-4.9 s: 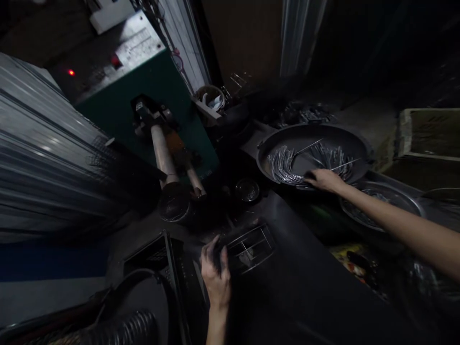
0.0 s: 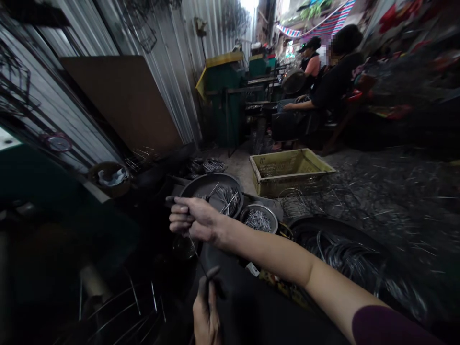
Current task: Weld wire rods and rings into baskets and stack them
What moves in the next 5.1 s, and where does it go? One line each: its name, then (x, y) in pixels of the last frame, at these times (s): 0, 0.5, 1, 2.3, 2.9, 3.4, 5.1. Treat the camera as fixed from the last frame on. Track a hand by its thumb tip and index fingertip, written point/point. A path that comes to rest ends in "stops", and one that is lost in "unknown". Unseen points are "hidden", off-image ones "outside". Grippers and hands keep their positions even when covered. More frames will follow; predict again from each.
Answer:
round wire basket: (128, 311) (126, 325) (124, 336) outside outside outside outside
curved wire handle: hidden (144, 257) (127, 264) hidden hidden (129, 289) (158, 334)
right hand: (173, 200)/(172, 205) (146, 287)/(143, 288) (121, 266)/(116, 264) (76, 306)/(84, 304) (85, 297)/(82, 299) (152, 295)/(153, 286) outside

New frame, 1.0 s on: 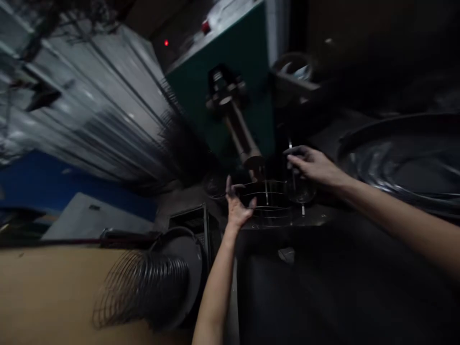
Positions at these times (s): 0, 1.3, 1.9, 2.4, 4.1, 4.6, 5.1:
round wire basket: (273, 202) (246, 203) (254, 203) (333, 269) (324, 290) (323, 283) (323, 282)
curved wire handle: (291, 159) hidden hidden (296, 178) (306, 224) (317, 220) (322, 216)
left hand: (251, 200)/(234, 181) (242, 202)/(222, 186) (243, 203)/(225, 185) (321, 303)/(333, 287) (306, 208)/(321, 218) (296, 206)/(295, 200) (291, 242)/(290, 220)
right hand: (286, 157)/(281, 154) (250, 164)/(255, 166) (255, 163)/(255, 162) (319, 196)/(318, 190) (321, 272)/(300, 252) (336, 282)/(338, 289) (335, 281)/(330, 277)

